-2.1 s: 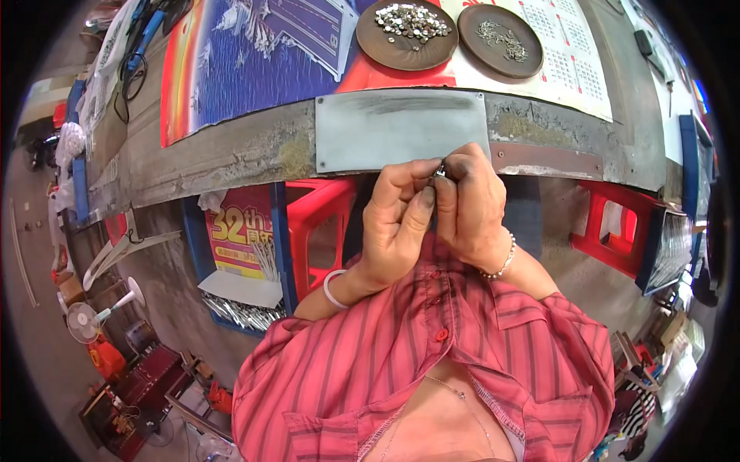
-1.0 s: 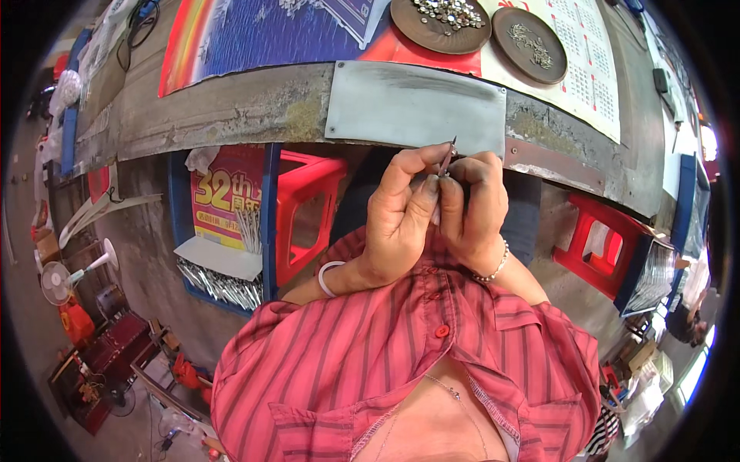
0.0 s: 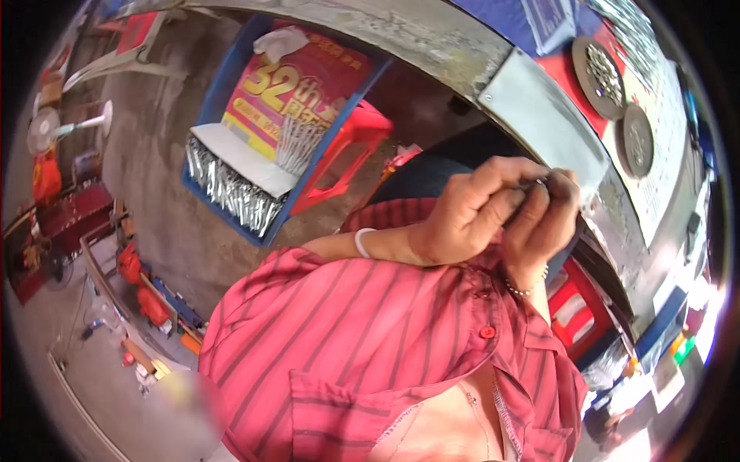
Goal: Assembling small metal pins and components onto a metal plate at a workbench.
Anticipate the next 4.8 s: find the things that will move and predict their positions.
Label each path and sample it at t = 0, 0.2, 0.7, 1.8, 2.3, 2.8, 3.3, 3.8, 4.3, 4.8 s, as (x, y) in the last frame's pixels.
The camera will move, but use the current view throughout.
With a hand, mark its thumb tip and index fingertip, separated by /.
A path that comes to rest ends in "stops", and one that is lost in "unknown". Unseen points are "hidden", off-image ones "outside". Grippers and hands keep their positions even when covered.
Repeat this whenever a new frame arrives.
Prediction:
slim metal compass leg: (532, 185) (525, 180) (499, 161) hidden hidden hidden hidden hidden hidden hidden
crumpled white tissue: (280, 44) (280, 44) (280, 44) (288, 42) (401, 154) (423, 158) (441, 175) (437, 143) (425, 181) (417, 160)
left hand: (518, 196)/(536, 170) (506, 199)/(519, 165) (482, 179)/(495, 145) (278, 57)/(279, 42) (400, 150)/(394, 151) (407, 136)/(417, 150) (430, 156)/(425, 148) (427, 172)/(421, 139) (414, 162)/(404, 171) (398, 130)/(410, 153)
right hand: (536, 181)/(541, 178) (550, 169)/(529, 163) (488, 172)/(498, 171) (441, 187)/(447, 174) (412, 152)/(421, 151) (433, 159)/(431, 167) (437, 146)/(421, 155) (434, 151)/(429, 150) (425, 153)/(430, 168) (411, 159)/(424, 161)

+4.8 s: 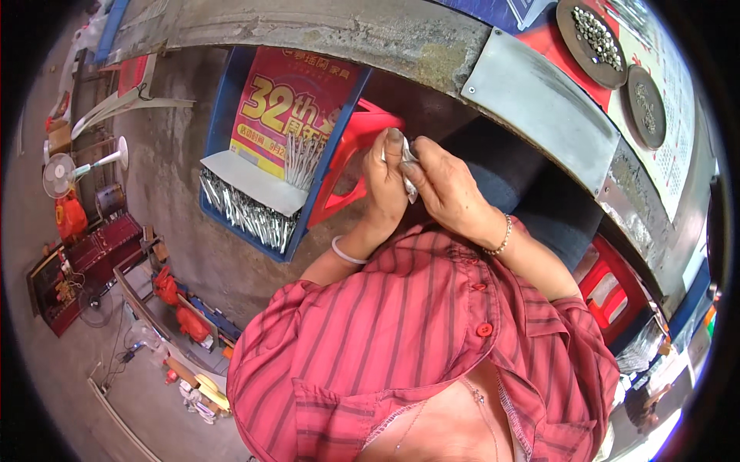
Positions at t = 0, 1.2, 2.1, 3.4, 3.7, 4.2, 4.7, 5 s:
crumpled white tissue: (407, 167) (410, 146) (421, 170) (379, 154) (373, 166) (415, 192) (411, 170) (411, 181)
left hand: (390, 136)/(408, 156) (378, 160)/(364, 135) (399, 162)/(405, 153) (317, 130)/(326, 127) (326, 131)/(328, 119) (409, 174)/(406, 154) (403, 171)/(403, 167) (398, 169)/(402, 165)
right hand: (403, 167)/(419, 165) (429, 158)/(433, 139) (421, 159)/(423, 137) (440, 158)/(426, 143) (425, 159)/(434, 116) (407, 159)/(421, 169) (418, 141)/(412, 153) (406, 154)/(414, 163)

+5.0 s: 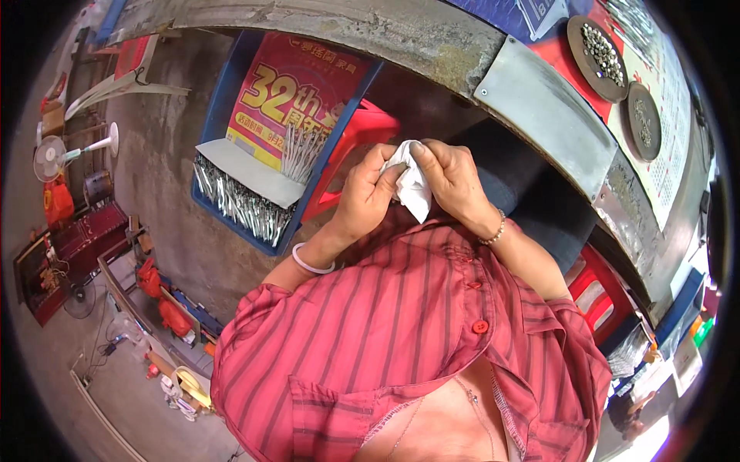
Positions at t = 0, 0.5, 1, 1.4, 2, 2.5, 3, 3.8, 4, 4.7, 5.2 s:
crumpled white tissue: (412, 179) (414, 178) (397, 174) (292, 88) (275, 65) stops
slim metal compass leg: hidden hidden hidden hidden hidden hidden (631, 65) (596, 178) (578, 165) (571, 199) (559, 192)
left hand: (401, 166)/(405, 162) (397, 170)/(404, 162) (382, 168)/(387, 156) (273, 95)/(276, 83) (237, 78)/(232, 57) (635, 50)/(637, 48) (621, 53)/(619, 44) (581, 203)/(595, 163) (572, 179)/(582, 158) (566, 201)/(576, 193) (553, 195)/(562, 189)
right hand: (410, 151)/(417, 161) (444, 125)/(414, 165) (409, 152)/(401, 150) (447, 96)/(365, 127) (606, 167)/(586, 173) (632, 207)/(630, 211) (624, 204)/(629, 211) (593, 191)/(599, 187) (632, 189)/(629, 180) (651, 133)/(655, 134) (664, 128)/(659, 126)

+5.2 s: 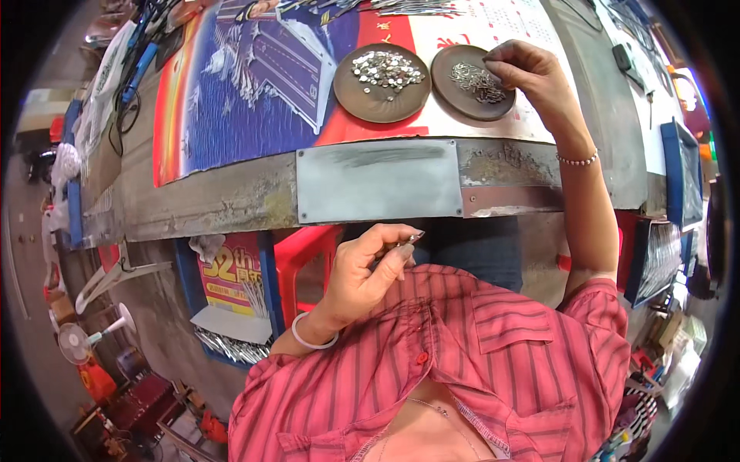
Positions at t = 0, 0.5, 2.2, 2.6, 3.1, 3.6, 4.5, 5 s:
slim metal compass leg: (409, 241) (437, 235) hidden (392, 215) (355, 195) (392, 189) (433, 222) (433, 226)
tiny metal pin: (484, 61) hidden hidden (404, 209) (361, 186) (401, 176) hidden hidden
left hand: (402, 250)/(414, 235) (429, 245)/(435, 229) (417, 253)/(417, 238) (382, 224)/(386, 208) (350, 205)/(353, 192) (387, 208)/(393, 181) (430, 242)/(434, 224) (430, 244)/(432, 224)
right hand: (494, 63)/(492, 66) (501, 131)/(504, 133) (437, 266)/(431, 251) (426, 154)/(421, 130) (412, 125)/(412, 120) (410, 217)/(418, 205) (443, 229)/(450, 220) (439, 232)/(444, 224)

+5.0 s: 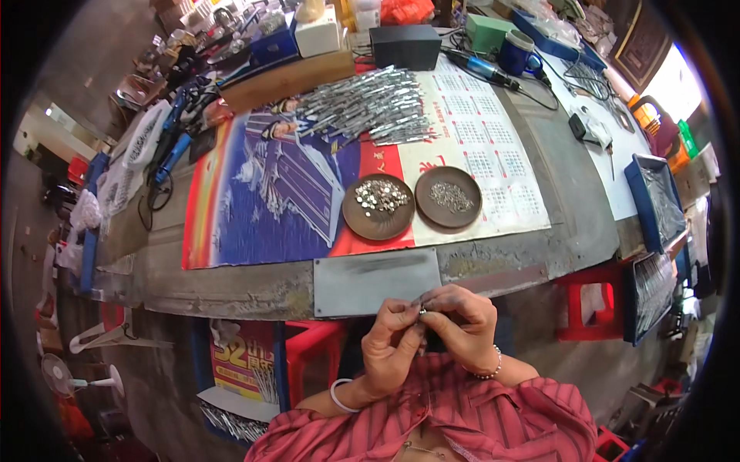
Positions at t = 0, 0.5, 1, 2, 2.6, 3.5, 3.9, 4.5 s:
slim metal compass leg: (420, 313) (417, 314) (427, 316) (406, 306) (420, 262) (400, 263) hidden hidden
tiny metal pin: hidden hidden (432, 306) (413, 294) (424, 262) (405, 261) hidden hidden
small round silver nut: (423, 310) (428, 311) (432, 312) (410, 301) hidden hidden hidden hidden
left hand: (419, 328)/(419, 311) (418, 332)/(419, 315) (425, 328)/(426, 307) (395, 309)/(405, 298) (403, 268)/(412, 260) (383, 270)/(392, 265) (406, 265)/(408, 263) (408, 272)/(409, 269)
right hand: (424, 317)/(428, 310) (416, 312)/(424, 315) (459, 271)/(475, 258) (472, 264)/(483, 250) (477, 267)/(479, 262) (598, 455)/(633, 453) unknown

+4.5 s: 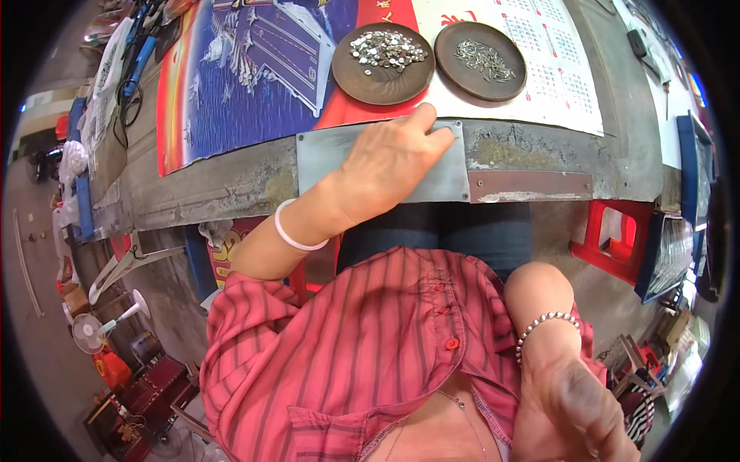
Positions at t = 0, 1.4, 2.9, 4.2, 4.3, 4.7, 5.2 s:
slim metal compass leg: hidden (453, 207) (444, 216) (433, 210) (439, 218) (432, 227) (423, 232)
small round silver nut: hidden (457, 203) (447, 217) (439, 202) (445, 208) (437, 223) (429, 223)
left hand: (422, 148)/(423, 144) (442, 228)/(445, 194) (433, 233)/(432, 203) (422, 234)/(424, 197) (429, 240)/(436, 205) (421, 247)/(425, 208) (415, 248)/(418, 216)

